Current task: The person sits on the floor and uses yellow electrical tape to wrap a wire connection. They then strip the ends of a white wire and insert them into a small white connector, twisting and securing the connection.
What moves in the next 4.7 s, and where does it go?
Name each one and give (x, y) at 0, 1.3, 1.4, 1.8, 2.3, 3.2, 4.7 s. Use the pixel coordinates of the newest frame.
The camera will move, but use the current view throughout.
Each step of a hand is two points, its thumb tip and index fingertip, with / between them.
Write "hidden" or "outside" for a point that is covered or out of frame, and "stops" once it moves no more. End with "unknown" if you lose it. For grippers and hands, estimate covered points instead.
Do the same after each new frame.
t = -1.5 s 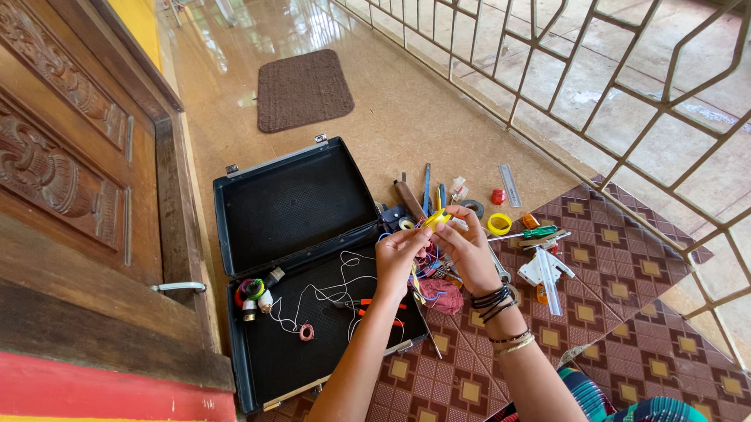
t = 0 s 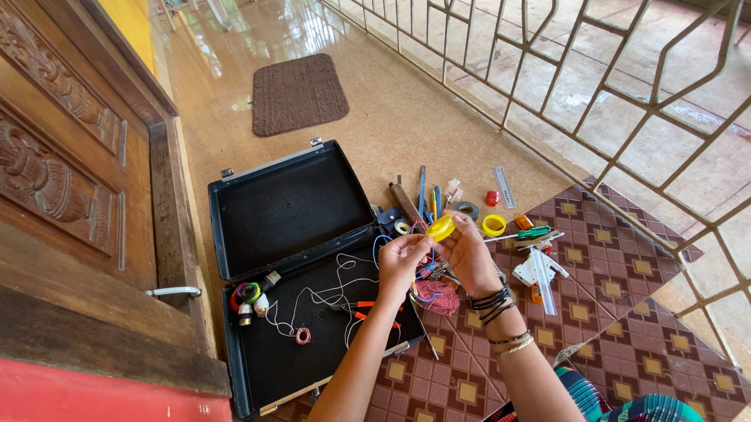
right hand: (461, 218)/(446, 215) (446, 228)/(435, 219) (439, 238)/(437, 218) (448, 238)/(449, 222) (450, 238)/(452, 223) (456, 234)/(457, 222) (432, 246)/(439, 225)

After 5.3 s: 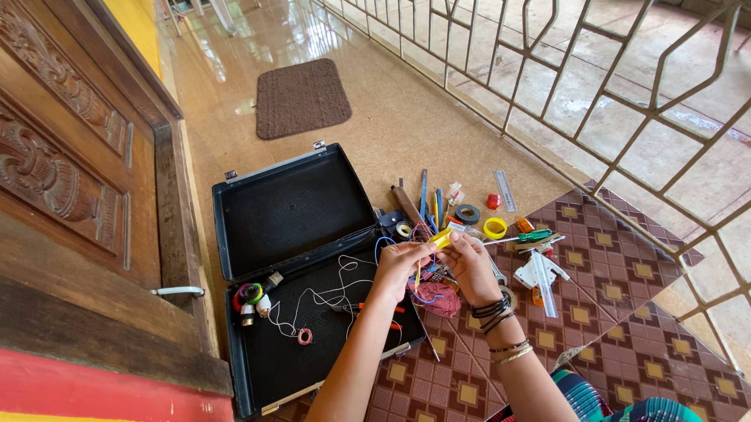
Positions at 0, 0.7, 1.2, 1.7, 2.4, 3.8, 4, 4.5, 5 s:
yellow tape spool: (442, 238) (444, 235) (444, 237) (433, 232) (441, 229) (438, 230) (436, 231) (432, 232) (416, 233)
left hand: (429, 247)/(430, 249) (427, 246)/(429, 248) (433, 247)/(435, 245) (421, 241)/(417, 244) (426, 242)/(428, 241) (426, 239)/(427, 238) (426, 238)/(428, 240) (424, 242)/(422, 248) (406, 244)/(407, 243)
right hand: (457, 235)/(445, 236) (460, 231)/(444, 231) (467, 229)/(438, 240) (438, 241)/(435, 225) (458, 227)/(438, 230) (453, 226)/(442, 224) (453, 225)/(436, 228) (449, 224)/(431, 228) (435, 228)/(421, 225)

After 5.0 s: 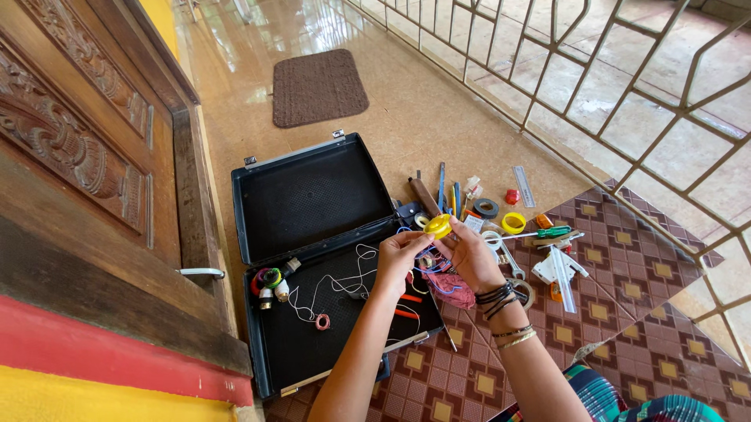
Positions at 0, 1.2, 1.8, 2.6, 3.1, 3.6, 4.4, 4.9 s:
yellow tape spool: (439, 226) (426, 225) (412, 234) (373, 223) (370, 224) (368, 225) (364, 224) (358, 222)
left hand: (429, 237)/(429, 236) (410, 246)/(413, 245) (399, 239)/(404, 208) (365, 218)/(363, 214) (366, 221)/(370, 219) (364, 227)/(373, 229) (356, 221)/(363, 223) (356, 224)/(367, 228)
right hand: (458, 222)/(443, 219) (447, 223)/(432, 221) (433, 223)/(414, 228) (395, 231)/(391, 235) (392, 234)/(388, 235) (395, 232)/(405, 244) (385, 238)/(381, 239) (386, 237)/(381, 237)

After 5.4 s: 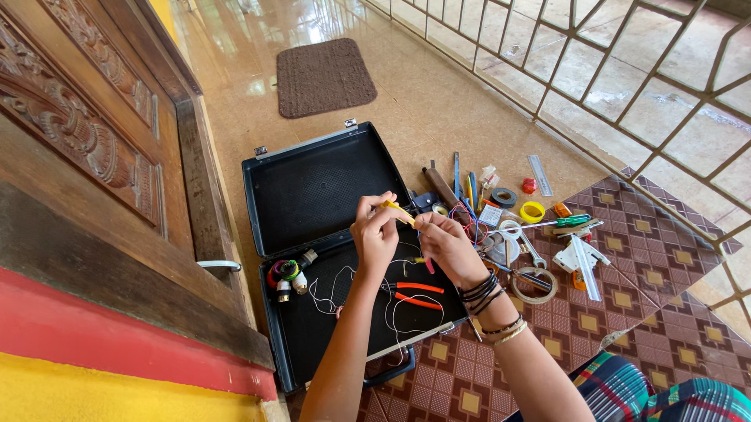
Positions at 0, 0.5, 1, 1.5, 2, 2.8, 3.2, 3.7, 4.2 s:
yellow tape spool: (395, 211) (395, 211) (394, 213) (405, 218) (409, 221) (405, 220) (408, 221) (417, 246) (421, 250)
left hand: (391, 210)/(405, 213) (393, 212)/(407, 215) (391, 216)/(405, 215) (407, 213)/(404, 214) (412, 214)/(403, 212) (410, 213)/(399, 203) (413, 219)/(412, 205) (411, 245)/(431, 230) (422, 248)/(423, 216)
right hand: (421, 222)/(415, 225) (422, 226)/(418, 225) (420, 228)/(413, 226) (425, 229)/(423, 229) (427, 230)/(427, 229) (427, 232)/(427, 235) (431, 232)/(429, 235) (429, 242)/(426, 238) (435, 233)/(434, 228)

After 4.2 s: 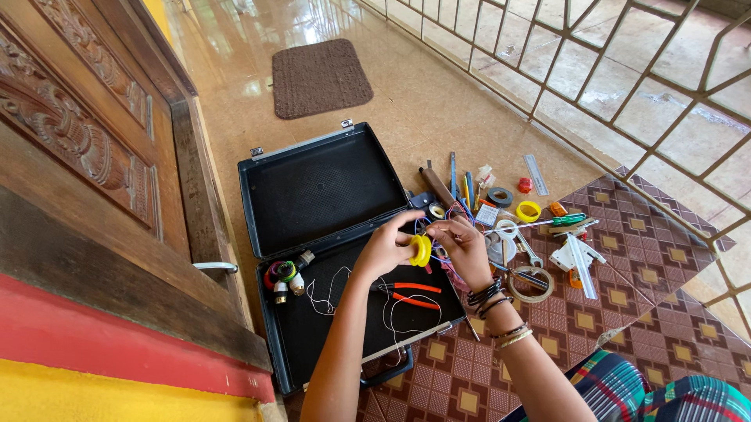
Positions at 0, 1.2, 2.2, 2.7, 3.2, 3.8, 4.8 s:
yellow tape spool: (419, 250) (419, 241) (415, 243) (410, 232) (406, 225) (402, 221) (425, 261)
left hand: (420, 248)/(421, 216) (425, 242)/(431, 228) (412, 240)/(418, 225) (411, 229)/(413, 210) (406, 224)/(406, 208) (403, 219)/(403, 208) (427, 256)/(431, 226)
right hand: (433, 233)/(432, 227) (426, 239)/(421, 234) (421, 233)/(428, 230) (410, 252)/(418, 210) (431, 226)/(426, 218) (420, 231)/(420, 223) (433, 237)/(432, 236)

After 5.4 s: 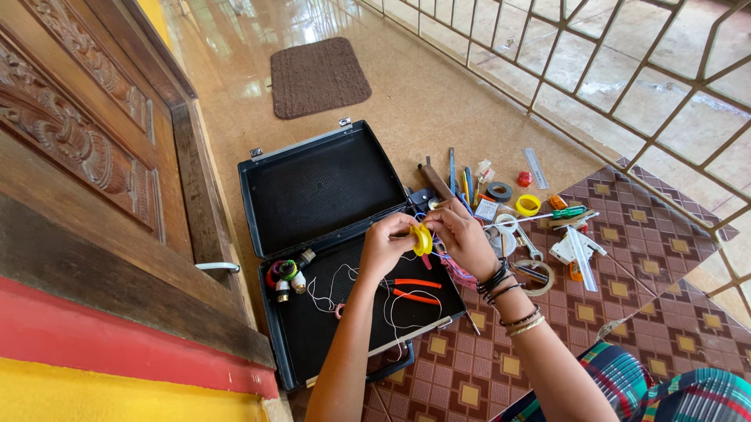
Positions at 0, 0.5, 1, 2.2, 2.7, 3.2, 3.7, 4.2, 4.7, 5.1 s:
yellow tape spool: (421, 239) (441, 232) (481, 206) (517, 209) (507, 202) (502, 190) (504, 187) (495, 197) (500, 197) (494, 205)
yellow plastic ring cover: (528, 205) (528, 205) (528, 205) (528, 205) (525, 204) (514, 178) (498, 188) (488, 199) (494, 198) (489, 206)
left hand: (420, 234)/(420, 223) (439, 226)/(438, 216) (476, 206)/(475, 196) (508, 200)/(513, 203) (494, 193)/(500, 192) (490, 185)/(494, 183) (486, 181)/(492, 179) (485, 197)/(484, 188) (490, 218)/(487, 204) (493, 219)/(493, 209)
right hand: (430, 225)/(428, 219) (454, 224)/(452, 214) (495, 220)/(506, 194) (546, 203)/(539, 199) (529, 205)/(533, 204) (539, 177)/(529, 178) (512, 200)/(518, 181) (515, 199)/(502, 193) (520, 201)/(505, 198) (511, 206)/(496, 206)

